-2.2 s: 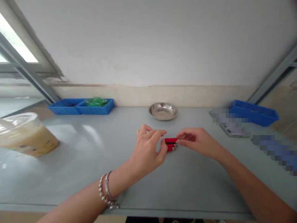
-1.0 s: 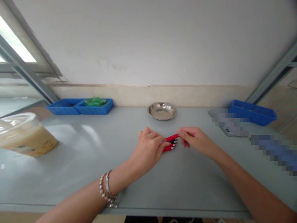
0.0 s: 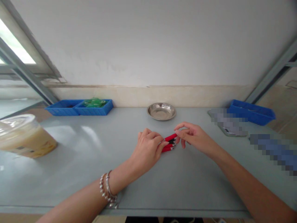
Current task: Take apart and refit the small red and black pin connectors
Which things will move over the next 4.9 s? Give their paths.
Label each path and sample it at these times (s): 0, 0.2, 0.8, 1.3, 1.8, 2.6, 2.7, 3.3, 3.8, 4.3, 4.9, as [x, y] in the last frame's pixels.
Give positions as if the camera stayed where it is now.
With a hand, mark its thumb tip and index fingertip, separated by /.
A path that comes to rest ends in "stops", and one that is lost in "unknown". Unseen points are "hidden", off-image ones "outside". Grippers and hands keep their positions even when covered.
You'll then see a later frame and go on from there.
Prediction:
red pin connector: [171, 138] [172, 138] [172, 138] [172, 137] [173, 151] [168, 159] stops
red pin connector: [166, 149] [166, 149] [166, 149] [166, 149] [166, 149] [166, 149] [166, 149] [166, 149] [166, 150] [170, 144] [173, 139]
small silver metal tip: hidden hidden hidden [180, 134] [183, 132] [185, 134] [185, 134] [187, 135] [187, 135] hidden hidden
small silver metal tip: [172, 148] [172, 148] [172, 148] [172, 148] [172, 148] [172, 148] [172, 148] [172, 148] [173, 149] [177, 142] hidden
left hand: [168, 143]/[165, 145] [168, 143]/[165, 144] [169, 143]/[165, 146] [167, 134]/[161, 151] [172, 151]/[160, 160] [164, 163]/[161, 160] [164, 163]/[160, 160] [167, 160]/[163, 153] [162, 152]/[158, 150] [164, 146]/[162, 145] [169, 144]/[163, 141]
right hand: [176, 132]/[175, 133] [175, 132]/[178, 138] [177, 135]/[179, 136] [179, 136]/[181, 135] [184, 133]/[184, 133] [175, 146]/[175, 147] [175, 146]/[175, 147] unknown

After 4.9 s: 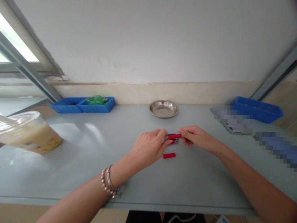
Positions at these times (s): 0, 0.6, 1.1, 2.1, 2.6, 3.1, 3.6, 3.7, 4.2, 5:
red pin connector: [174, 136] [173, 135] [175, 135] [174, 138] [170, 140] [167, 149] stops
red pin connector: [172, 142] [172, 142] [172, 142] [172, 142] [172, 142] [172, 142] [172, 142] [172, 142] [171, 140] [171, 134]
small silver metal tip: hidden hidden [181, 132] [185, 131] [188, 130] [189, 133] hidden hidden hidden hidden
small silver metal tip: [176, 142] [176, 142] [176, 142] [176, 142] [176, 142] [176, 142] [176, 142] [176, 142] [178, 139] [180, 131]
left hand: [170, 141]/[165, 139] [170, 140]/[163, 143] [171, 137]/[165, 149] [171, 139]/[167, 148] [168, 140]/[163, 148] [165, 151]/[161, 150] [163, 143]/[163, 140] [163, 144]/[162, 141] [164, 141]/[163, 140] [168, 137]/[164, 140]
right hand: [178, 130]/[185, 144] [178, 129]/[183, 141] [178, 135]/[180, 136] [178, 137]/[182, 136] [187, 131]/[189, 133] [194, 137]/[191, 138] [185, 135]/[185, 136] [183, 137]/[181, 139] [176, 140]/[176, 141] [177, 134]/[177, 135]

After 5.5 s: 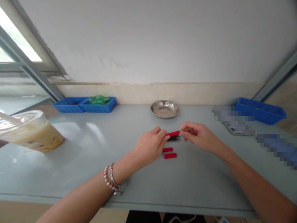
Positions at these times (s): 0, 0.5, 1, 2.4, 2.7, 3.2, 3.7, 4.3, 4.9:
red pin connector: [173, 134] [173, 134] [173, 134] [167, 146] stops
left hand: [169, 137]/[164, 140] [170, 138]/[164, 143] [170, 138]/[164, 143] [165, 145]/[162, 146] [166, 141]/[162, 143] [168, 139]/[169, 136] [164, 132]/[164, 125] [169, 140]/[168, 135] [168, 138]/[167, 134]
right hand: [179, 133]/[181, 136] [179, 133]/[180, 136] [180, 131]/[181, 134] [186, 137]/[184, 135] [178, 140]/[177, 138] [178, 138]/[177, 139] [178, 136]/[178, 136] [178, 136]/[176, 137] [177, 132]/[181, 143]

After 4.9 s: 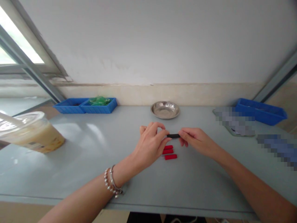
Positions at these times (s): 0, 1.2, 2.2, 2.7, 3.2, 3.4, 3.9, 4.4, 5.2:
black pin connector: [174, 136] [173, 133] [164, 138] [165, 143] stops
small silver metal tip: hidden [180, 131] [185, 128] [186, 133] hidden hidden hidden hidden hidden
left hand: [169, 139]/[168, 135] [168, 135]/[167, 138] [167, 136]/[163, 142] [163, 144]/[161, 143] [162, 143]/[163, 142] [161, 143]/[163, 142] [160, 142]/[164, 143] [164, 137]/[165, 130] [167, 135]/[166, 136]
right hand: [178, 133]/[182, 144] [179, 134]/[180, 136] [185, 130]/[185, 129] [187, 134]/[183, 133] [185, 138]/[182, 134] [183, 138]/[178, 132] [178, 139]/[176, 135] [177, 136]/[176, 135] [178, 133]/[179, 140]

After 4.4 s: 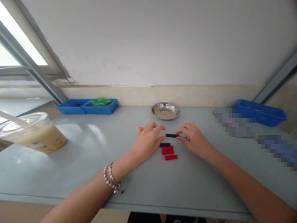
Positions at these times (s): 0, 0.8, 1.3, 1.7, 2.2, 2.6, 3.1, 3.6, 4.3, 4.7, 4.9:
black pin connector: [171, 136] [171, 135] [171, 135] [171, 136] [173, 133] [172, 133] [170, 133] [165, 141] stops
small silver metal tip: [178, 136] hidden hidden [179, 136] [179, 133] [179, 131] [182, 130] [183, 132] hidden hidden hidden
left hand: [164, 137]/[165, 130] [167, 136]/[166, 137] [167, 136]/[166, 138] [166, 136]/[164, 142] [167, 135]/[166, 137] [167, 135]/[166, 137] [166, 136]/[164, 138] [164, 142]/[163, 140] [168, 144]/[167, 143] [173, 169]/[169, 162] [172, 168]/[171, 161]
right hand: [177, 136]/[176, 136] [178, 134]/[179, 141] [177, 135]/[180, 140] [177, 136]/[180, 139] [179, 132]/[179, 140] [178, 133]/[179, 137] [181, 133]/[182, 132] [184, 134]/[182, 133] [184, 138]/[184, 132] [191, 137]/[191, 135] [191, 138]/[191, 137]

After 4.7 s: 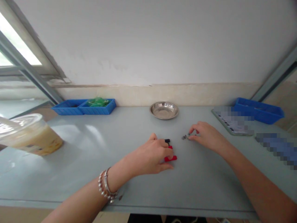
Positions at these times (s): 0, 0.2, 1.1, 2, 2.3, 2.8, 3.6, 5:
red pin connector: [171, 159] [171, 159] [170, 156] [172, 143] [172, 143] [172, 142] [172, 137] [170, 137]
left hand: [173, 169]/[169, 162] [172, 168]/[170, 161] [171, 162]/[165, 155] [172, 148]/[165, 148] [171, 148]/[164, 148] [169, 147]/[166, 146] [168, 140]/[167, 137] [166, 140]/[167, 139]
right hand: [190, 137]/[190, 135] [190, 137]/[190, 136] [189, 131]/[190, 131] [180, 139]/[180, 138] [179, 141]/[179, 139] [179, 142]/[177, 140] [180, 141]/[177, 138] [176, 137]/[175, 137]

